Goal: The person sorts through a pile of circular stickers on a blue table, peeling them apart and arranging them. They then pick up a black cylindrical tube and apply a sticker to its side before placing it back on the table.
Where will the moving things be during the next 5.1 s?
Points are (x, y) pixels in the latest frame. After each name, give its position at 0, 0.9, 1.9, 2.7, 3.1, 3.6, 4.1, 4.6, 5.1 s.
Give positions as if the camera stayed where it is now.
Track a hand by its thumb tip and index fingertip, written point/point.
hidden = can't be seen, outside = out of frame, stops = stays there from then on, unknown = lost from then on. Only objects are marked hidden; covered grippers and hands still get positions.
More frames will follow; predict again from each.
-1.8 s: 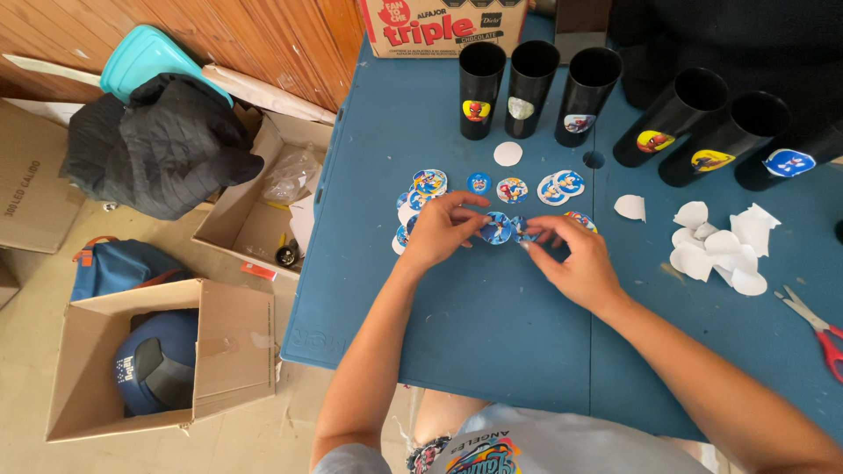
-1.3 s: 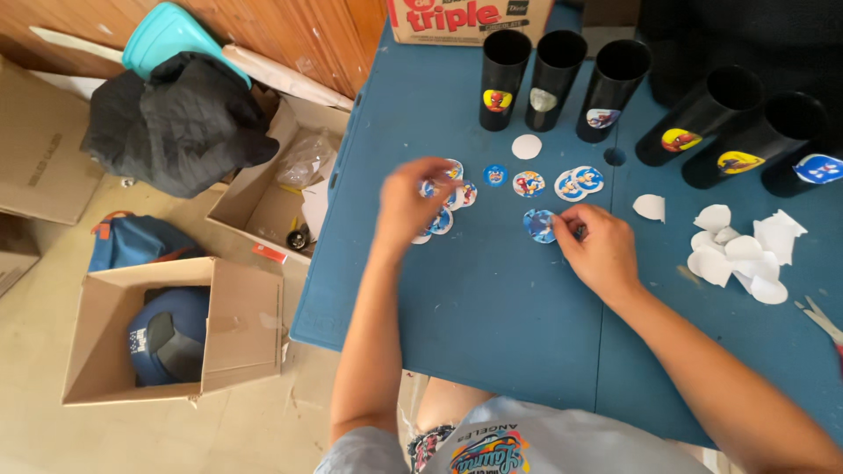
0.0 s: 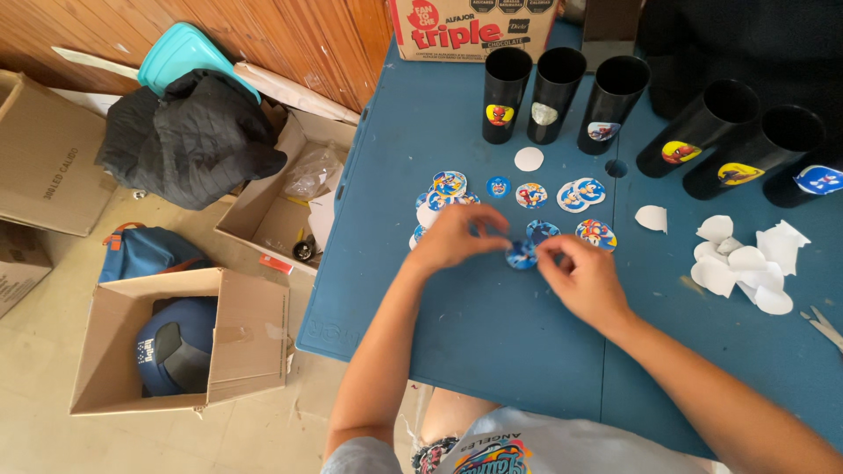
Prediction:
dark blue round sticker: (522, 254) (542, 235) hidden (539, 237) stops
yellow-ringed Sonic sticker: (449, 184) (491, 190) (529, 240) (454, 170) (450, 176) stops
white and red character sticker: (468, 203) (468, 203) (468, 203) (468, 203) (463, 204) (529, 159) (531, 193) hidden hidden
blue, red and orange Sonic sticker: hidden hidden hidden hidden hidden hidden (455, 211) (488, 203) (497, 197)
left hand: (502, 246)/(505, 226) (500, 218)/(483, 164) (466, 212)/(448, 170) (435, 244)/(443, 190) (435, 244)/(440, 188) (445, 236)/(448, 183) (468, 224)/(467, 163) (496, 219)/(494, 158) (496, 219)/(493, 182)
right hand: (539, 253)/(540, 251) (558, 240)/(557, 228) (553, 245)/(553, 238) (473, 172)/(474, 166) (464, 211)/(472, 188) (533, 155)/(531, 143) (534, 184)/(533, 174) (504, 208)/(499, 194) (520, 206)/(515, 196)

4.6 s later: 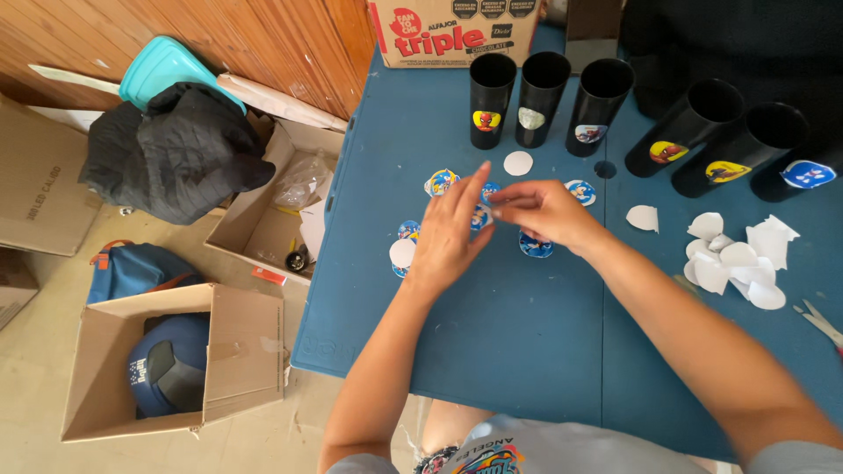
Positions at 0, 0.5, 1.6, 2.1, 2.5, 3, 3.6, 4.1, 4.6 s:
blue, red and orange Sonic sticker: (482, 211) (490, 203) (588, 238) stops
white-bordered Sonic sticker: hidden hidden (492, 215) (527, 231) (570, 190) (577, 196) stops
dark blue round sticker: (403, 252) (403, 252) (403, 252) (403, 252) (403, 252) (403, 252) (413, 241) (518, 219) (547, 213)
left hand: (490, 226)/(486, 166) (491, 227)/(486, 189) (500, 230)/(492, 187) (535, 249)/(519, 182) (455, 222)/(445, 190) (406, 265)/(386, 251) (408, 239)/(401, 236) (504, 236)/(506, 252) (478, 212)/(474, 182)
right hand: (498, 215)/(492, 201) (514, 212)/(509, 202) (597, 233)/(602, 223) (545, 232)/(540, 220) (580, 188)/(582, 177) (584, 190)/(587, 182) (580, 185)/(579, 173) (553, 214)/(544, 210) (564, 208)/(560, 195)

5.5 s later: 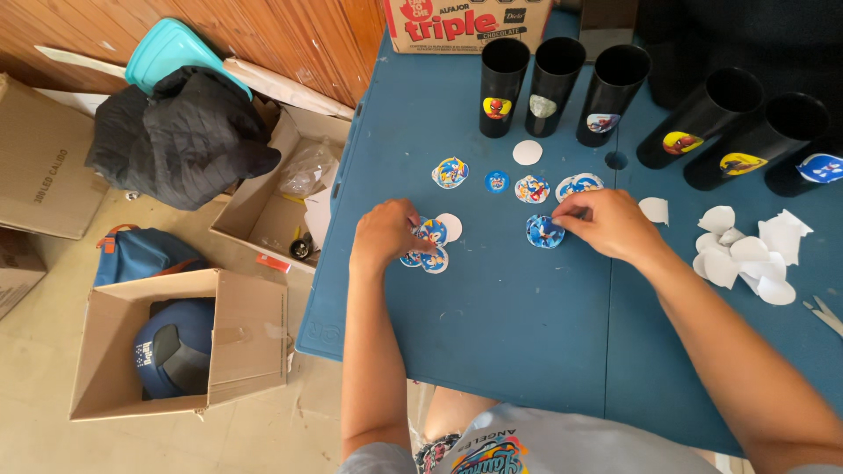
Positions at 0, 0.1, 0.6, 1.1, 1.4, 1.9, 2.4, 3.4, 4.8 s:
blue, red and orange Sonic sticker: (431, 233) (431, 233) (428, 233) (480, 209) (519, 202) (474, 175) (473, 176) (503, 189) (605, 234)
navy Sonic sticker with thin white rim: hidden hidden hidden hidden hidden (553, 192) (599, 159) (492, 234) (492, 234)
left hand: (431, 254)/(416, 228) (435, 248)/(417, 226) (431, 224)/(417, 225) (476, 204)/(466, 185) (509, 197)/(496, 187) (466, 174)/(455, 172) (462, 174)/(456, 172) (496, 188)/(482, 182) (432, 260)/(412, 226)
right hand: (563, 220)/(555, 215) (562, 221)/(556, 215) (588, 191)/(588, 189) (578, 209)/(575, 199) (547, 221)/(543, 210) (576, 200)/(573, 188) (612, 173)/(616, 165) (544, 213)/(541, 202) (626, 227)/(630, 216)

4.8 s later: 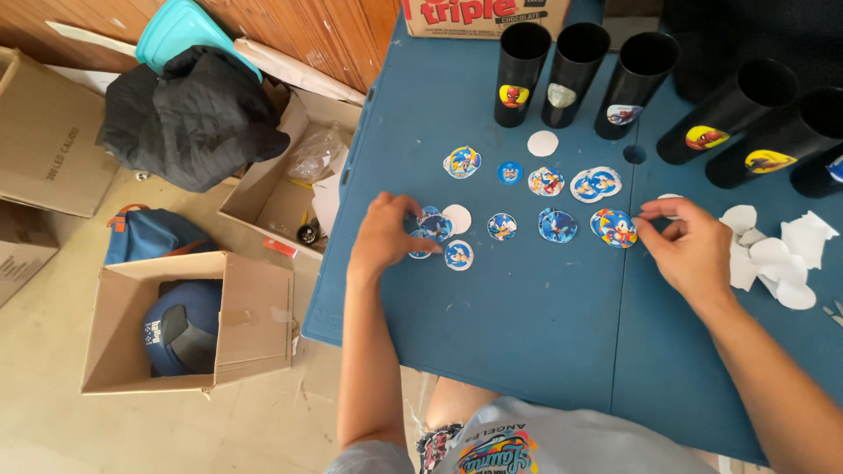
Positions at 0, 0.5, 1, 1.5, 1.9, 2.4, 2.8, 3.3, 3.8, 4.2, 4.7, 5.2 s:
dark blue round sticker: (432, 226) (428, 218) (554, 241) (561, 226) stops
small light blue sticker: hidden hidden (431, 221) (431, 221) (430, 219) (444, 202) (502, 229) (505, 265) (515, 276) (519, 273) (517, 269) (427, 193)
small bright blue Sonic sticker: (419, 247) (419, 247) (419, 247) (419, 247) (419, 247) (419, 247) (419, 247) (419, 247) (419, 247) (421, 247) (406, 211) (381, 179)
left hand: (439, 251)/(420, 215) (443, 232)/(430, 210) (542, 265)/(543, 231) (442, 207)/(430, 188) (437, 225)/(418, 217) (448, 197)/(437, 196) (504, 221)/(491, 222) (433, 202)/(419, 193) (409, 224)/(397, 224) (425, 256)/(410, 235) (404, 208)/(399, 199) (370, 177)/(366, 169)
right hand: (639, 223)/(644, 211) (637, 224)/(638, 215) (579, 258)/(570, 257) (570, 239)/(570, 237) (563, 250)/(563, 241) (563, 249)/(558, 246) (530, 233)/(528, 219) (516, 266)/(511, 254) (528, 273)/(525, 266) (534, 272)/(530, 264) (530, 266)/(526, 258) (436, 186)/(434, 180)

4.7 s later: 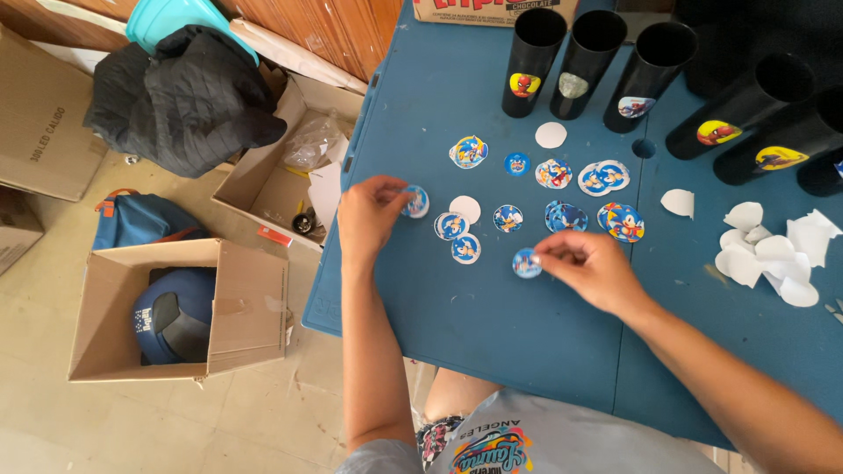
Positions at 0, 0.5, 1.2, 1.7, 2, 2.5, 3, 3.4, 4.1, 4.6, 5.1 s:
small light blue sticker: (527, 263) (436, 183) (430, 190) stops
small bright blue Sonic sticker: (414, 201) (391, 167) (412, 180) (417, 165) (417, 171) (450, 168) (445, 158) (417, 155) (414, 163) stops
small multicolored character sticker: hidden hidden hidden hidden hidden (414, 168) (399, 186) (397, 187) (422, 192) (454, 198) (461, 198)
left hand: (411, 198)/(407, 189) (379, 165)/(375, 156) (410, 176)/(397, 164) (395, 167)/(381, 159) (401, 169)/(402, 171) (410, 181)/(396, 165) (392, 176)/(390, 162) (386, 173)/(384, 167) (414, 180)/(415, 175) (450, 188)/(429, 186) (454, 184)/(435, 182)
right hand: (540, 260)/(536, 252) (445, 177)/(442, 171) (430, 174)/(428, 164) (427, 167)/(427, 158) (438, 171)/(430, 166) (464, 164)/(456, 167) (460, 152)/(457, 142) (430, 147)/(425, 142) (439, 151)/(434, 146) (461, 179)/(455, 172) (475, 188)/(467, 180)

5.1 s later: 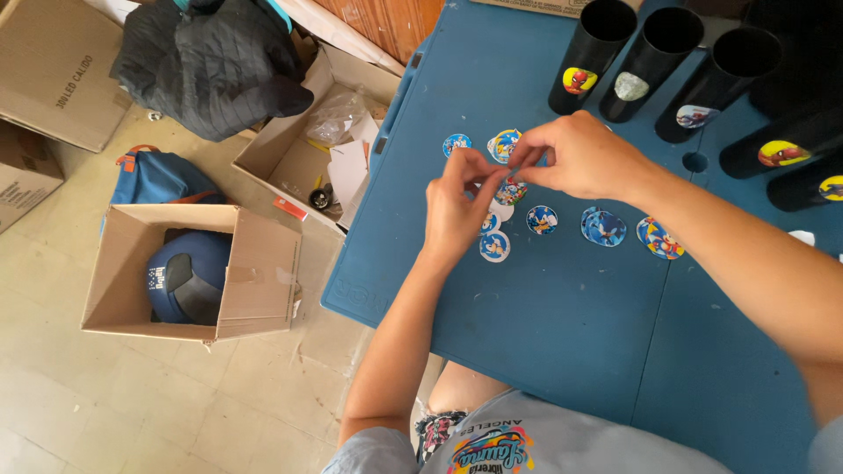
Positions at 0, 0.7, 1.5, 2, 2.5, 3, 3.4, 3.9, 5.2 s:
small multicolored character sticker: (510, 188) (483, 120) stops
white-bordered Sonic sticker: (487, 221) (487, 221) (487, 221) (487, 225) (554, 224) (684, 176) (656, 187) hidden hidden
navy Sonic sticker with thin white rim: hidden hidden hidden (465, 184) (539, 206) (532, 192) (459, 136) (532, 170) (545, 217)
left hand: (504, 173)/(484, 168) (532, 218)/(530, 195) (469, 213)/(471, 203) (470, 190)/(466, 184) (535, 225)/(537, 212) (519, 194)/(527, 197) (457, 148)/(465, 157) (522, 179)/(526, 181) (503, 241)/(492, 223)
right hand: (523, 180)/(515, 170) (493, 117)/(490, 109) (498, 223)/(499, 204) (498, 220)/(493, 210) (565, 217)/(559, 206) (692, 168)/(693, 158) (667, 180)/(668, 174) (594, 194)/(592, 179) (591, 178)/(593, 163)

